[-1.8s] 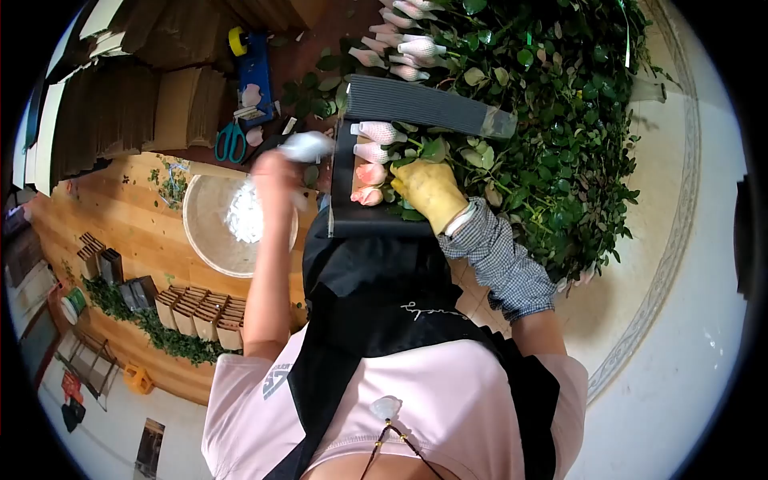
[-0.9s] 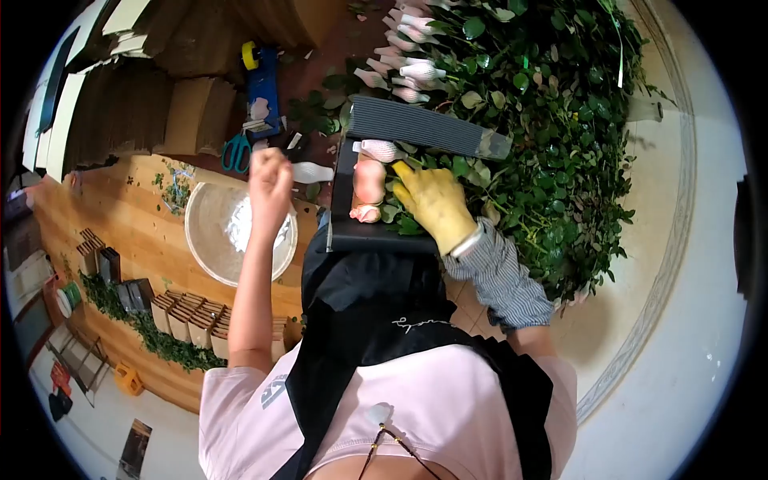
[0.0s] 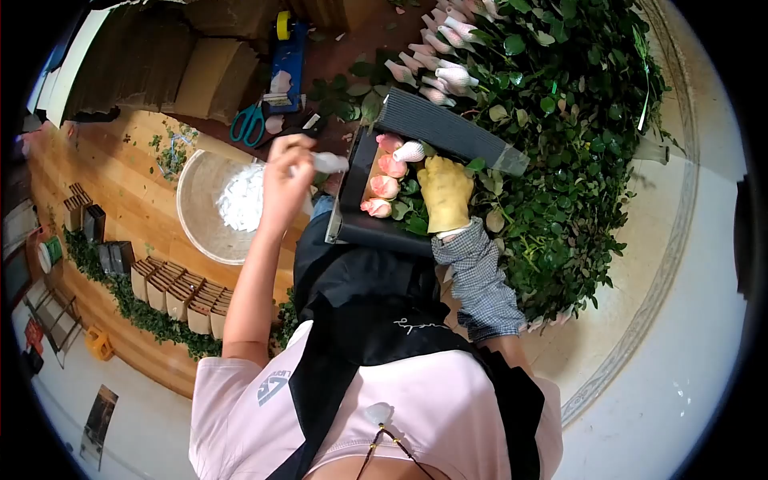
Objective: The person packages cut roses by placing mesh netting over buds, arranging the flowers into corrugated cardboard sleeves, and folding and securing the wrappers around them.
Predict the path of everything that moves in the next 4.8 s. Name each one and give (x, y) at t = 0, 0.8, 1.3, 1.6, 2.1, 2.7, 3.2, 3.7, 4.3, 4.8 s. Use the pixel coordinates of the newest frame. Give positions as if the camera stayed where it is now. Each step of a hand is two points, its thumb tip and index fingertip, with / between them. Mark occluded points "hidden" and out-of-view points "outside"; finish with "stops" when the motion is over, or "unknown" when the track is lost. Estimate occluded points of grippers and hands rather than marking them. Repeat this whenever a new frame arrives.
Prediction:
dark corrugated wrapper: (406, 180) (406, 180) (406, 180) (406, 180) (406, 180) (406, 180) (406, 180) (406, 180) (406, 180) (455, 199)
pink rose: (410, 152) (406, 150) (401, 147) (401, 147) (401, 147) (401, 147) (396, 150) (395, 149) (388, 160) (379, 149)
white mesh bud sleeve: (409, 152) (263, 187) hidden hidden hidden hidden hidden hidden hidden hidden
left hand: (310, 158)/(310, 162) (249, 189)/(240, 194) (362, 178)/(359, 179) (370, 183)/(363, 179) (362, 178)/(361, 177) (382, 202)/(382, 189) (384, 207)/(381, 189) (389, 165)/(378, 138) (386, 169)/(378, 146) (382, 164)/(371, 141)
right hand: (422, 169)/(429, 169) (426, 163)/(436, 168) (425, 179)/(429, 164) (407, 208)/(401, 181) (390, 210)/(404, 194) (404, 188)/(408, 179) (409, 177)/(417, 168) (402, 184)/(413, 168) (407, 168)/(402, 143) (427, 295)/(403, 280)

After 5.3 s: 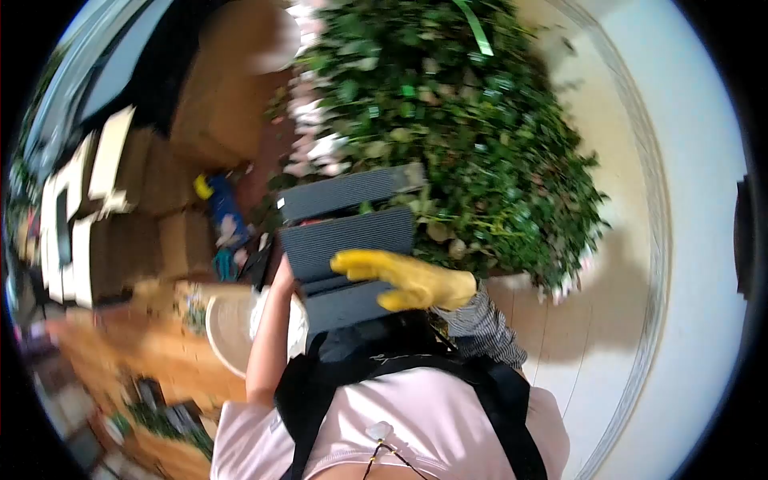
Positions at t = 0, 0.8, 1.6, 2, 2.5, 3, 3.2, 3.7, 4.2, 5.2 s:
dark corrugated wrapper: (348, 246) (342, 248) (336, 235) (335, 230) (352, 238) (349, 244) stops
small brown cardboard insert: hidden (185, 235) (321, 250) (317, 243) (335, 249) stops
bunch of three pink roses: hidden hidden hidden hidden (571, 197) (604, 205) (586, 230) (555, 238) (539, 227) (553, 239)
left hand: (313, 238)/(320, 232) (180, 247)/(171, 236) (325, 255)/(311, 248) (338, 298)/(333, 260) (383, 299)/(372, 268) (543, 277)/(542, 260) (557, 268)/(554, 264) (530, 261)/(543, 268) (503, 259)/(506, 260) (557, 291)/(558, 311)
right hand: (384, 318)/(342, 256) (341, 256)/(323, 221) (341, 260)/(332, 231) (393, 258)/(376, 231) (571, 188)/(578, 181) (615, 206)/(613, 198) (592, 224)/(588, 209) (568, 240)/(567, 222) (594, 229)/(588, 211) (558, 218)/(549, 208)

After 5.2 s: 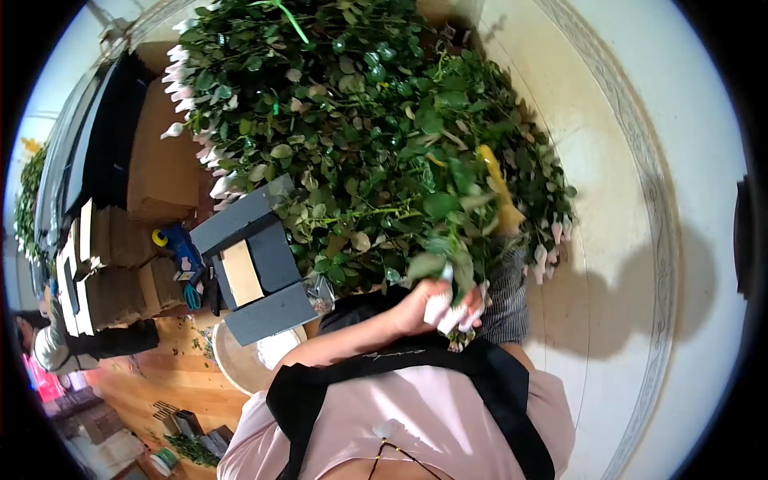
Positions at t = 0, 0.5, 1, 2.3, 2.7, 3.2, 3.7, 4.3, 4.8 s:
bunch of three pink roses: (458, 210) (475, 197) (414, 232) (351, 259) (313, 257) (306, 260) (291, 258) (303, 253) (301, 257)
left hand: (443, 283)/(463, 307) (354, 323)/(355, 317) (263, 341)/(266, 339) (245, 286)/(242, 275) (242, 285)/(240, 275) (240, 288)/(238, 274) (237, 286)/(227, 263) (232, 290)/(223, 265) (229, 274)/(223, 257)
right hand: (477, 181)/(473, 172) (457, 186)/(465, 163) (402, 199)/(405, 164) (396, 274)/(382, 259) (332, 206)/(321, 183) (332, 233)/(328, 219) (356, 249)/(352, 215) (543, 156)/(558, 147) (593, 153)/(595, 148)

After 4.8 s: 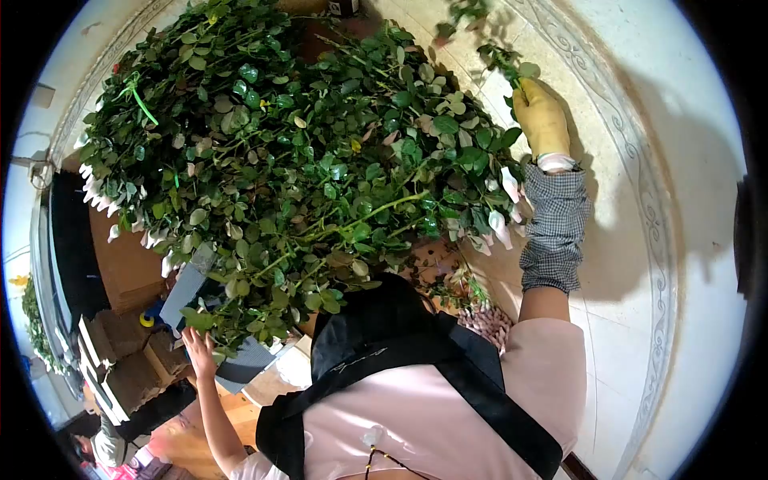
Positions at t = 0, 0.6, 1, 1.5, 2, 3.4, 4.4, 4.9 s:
bunch of three pink roses: (270, 288) (273, 285) (278, 280) (278, 280) (278, 280) (292, 281) (280, 286) (292, 287)
long-stemmed pink rose: (510, 102) (500, 110) (404, 154) (281, 241) (254, 269) (257, 272) (235, 296) (242, 289)
long-stemmed pink rose: hidden (511, 103) (409, 162) (308, 238) (260, 270) (239, 251) (243, 258) (243, 258)
white mesh bud sleeve: hidden hidden hidden (258, 301) (265, 343) (190, 314) hidden hidden
white mesh bud sleeve: hidden (569, 195) (358, 307) (289, 330) (241, 370) (166, 315) (176, 313) (176, 313)
left hand: (203, 336)/(193, 324) (210, 347)/(191, 331) (231, 318)/(229, 302) (258, 308)/(269, 295) (243, 325)/(269, 306) (205, 341)/(197, 332) (213, 344)/(196, 333) (214, 344)/(197, 335)
right hand: (519, 90)/(522, 81) (511, 106)/(510, 94) (396, 171)/(386, 148) (255, 217)/(271, 202) (201, 242)/(197, 235) (230, 269)/(225, 244) (220, 315)/(218, 291) (281, 268)/(274, 258)

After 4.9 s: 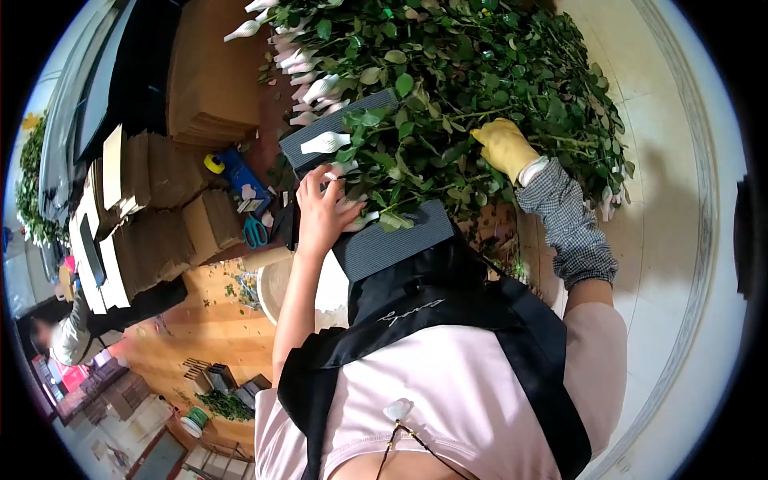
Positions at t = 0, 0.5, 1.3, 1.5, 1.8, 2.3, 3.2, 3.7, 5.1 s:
long-stemmed pink rose: (426, 150) (427, 151) (422, 150) (424, 153) hidden hidden hidden (383, 148) hidden
long-stemmed pink rose: (414, 126) (414, 126) (496, 35) (458, 65) (413, 138) (444, 117) (410, 139) (391, 136) (391, 136)
white mesh bud sleeve: (359, 220) (359, 220) (359, 220) (359, 220) (359, 220) (359, 220) (359, 220) (346, 222) (273, 208)
white mesh bud sleeve: (325, 143) (325, 143) (324, 57) (324, 32) (311, 169) (347, 162) (323, 162) stops
left hand: (357, 203)/(342, 184) (357, 205)/(341, 178) (359, 202)/(344, 181) (359, 202)/(345, 181) (359, 204)/(342, 180) (357, 203)/(342, 181) (358, 204)/(342, 180) (338, 232)/(331, 237) (262, 221)/(273, 230)
right hand: (486, 145)/(476, 134) (477, 150)/(471, 129) (532, 79)/(515, 63) (518, 92)/(503, 78) (468, 133)/(455, 107) (508, 110)/(484, 85) (459, 129)/(463, 105) (373, 214)/(379, 209) (376, 195)/(375, 189)

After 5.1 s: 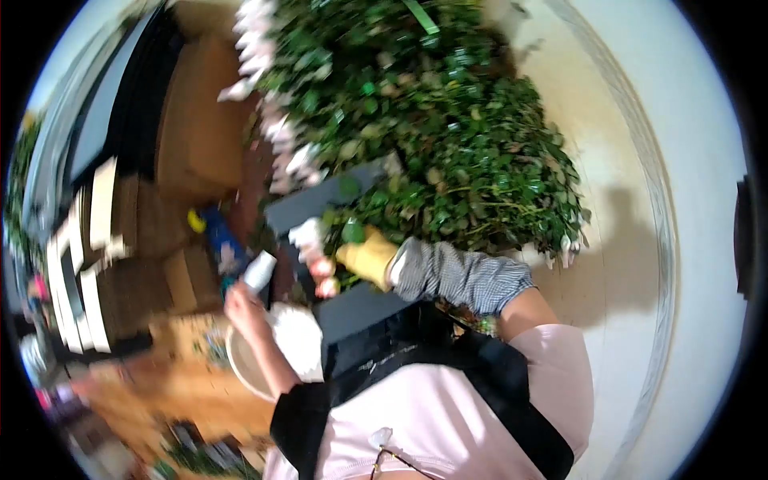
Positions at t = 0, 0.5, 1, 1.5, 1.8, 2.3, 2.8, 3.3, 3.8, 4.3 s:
bunch of three pink roses: (372, 246) (363, 253) (360, 258) (360, 258) (360, 258) (360, 258) (360, 258) (354, 252) (354, 252) (365, 260)
long-stemmed pink rose: hidden (366, 212) (359, 216) hidden hidden hidden hidden hidden hidden (347, 233)
long-stemmed pink rose: (372, 216) (372, 216) (360, 200) (372, 200) (361, 203) (353, 204) (347, 212) (339, 220) stops
white mesh bud sleeve: (311, 252) (311, 250) (300, 285) (281, 279) hidden hidden hidden hidden hidden hidden
white mesh bud sleeve: (305, 241) (305, 241) (305, 241) (260, 249) (301, 291) hidden hidden hidden hidden hidden
white mesh bud sleeve: (306, 232) (306, 232) (316, 226) (332, 222) (307, 233) (315, 230) (245, 345) hidden hidden hidden
left hand: (246, 283)/(256, 292) (313, 255)/(304, 259) (280, 265)/(279, 269) (254, 263)/(253, 264) (301, 245)/(285, 250) (272, 272)/(271, 287) (232, 355)/(227, 357) (352, 304)/(344, 297) (330, 282)/(323, 278) (293, 269)/(283, 264)
right hand: (351, 263)/(349, 257) (348, 249)/(349, 240) (337, 239)/(348, 229) (359, 215)/(352, 222) (356, 206)/(353, 200) (339, 229)/(346, 221) (345, 237)/(342, 228) (331, 279)/(339, 268) (326, 254)/(328, 250) (330, 253)/(334, 243)

